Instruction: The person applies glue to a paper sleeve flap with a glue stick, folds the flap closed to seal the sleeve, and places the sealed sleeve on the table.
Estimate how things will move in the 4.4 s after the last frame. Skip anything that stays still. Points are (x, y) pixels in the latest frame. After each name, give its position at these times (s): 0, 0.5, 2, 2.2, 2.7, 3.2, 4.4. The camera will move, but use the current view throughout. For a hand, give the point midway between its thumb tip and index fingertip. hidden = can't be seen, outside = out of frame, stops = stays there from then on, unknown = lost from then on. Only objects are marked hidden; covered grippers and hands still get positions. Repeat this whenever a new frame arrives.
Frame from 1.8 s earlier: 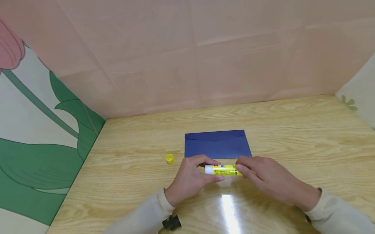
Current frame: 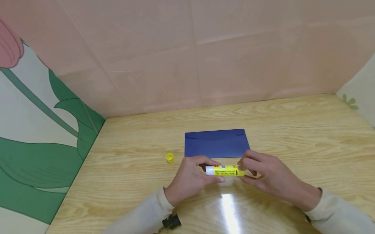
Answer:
yellow glue stick: (226, 170) (225, 169) (228, 172) (229, 173) (233, 165) stops
yellow glue stick cap: (170, 158) (170, 158) (170, 158) (170, 158) (170, 158) (173, 159) (185, 155)
left hand: (230, 174) (229, 173) (232, 174) (233, 175) (223, 167) (183, 159) (194, 159)
right hand: (248, 176) (243, 168) (236, 175) (236, 176) (240, 165) (241, 169) (242, 171)

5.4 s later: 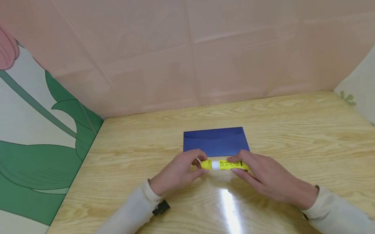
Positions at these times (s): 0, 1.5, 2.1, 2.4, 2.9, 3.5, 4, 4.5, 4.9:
yellow glue stick cap: (206, 164) (208, 163) (211, 166) (212, 166) (213, 167) (212, 167) (213, 167) (214, 168) (215, 169)
left hand: (214, 168) (218, 167) (222, 169) (223, 170) (223, 171) (223, 170) (223, 171) stops

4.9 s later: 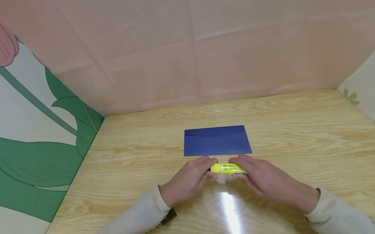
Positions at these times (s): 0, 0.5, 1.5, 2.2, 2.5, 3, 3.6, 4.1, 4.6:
yellow glue stick: (232, 168) (230, 169) (234, 156) (259, 138) (256, 138) stops
yellow glue stick cap: (216, 168) (215, 168) (222, 152) (254, 131) (251, 129) stops
left hand: (226, 172) (225, 171) (222, 168) (221, 187) stops
right hand: (238, 169) (238, 169) (249, 163) (266, 143) (261, 148) stops

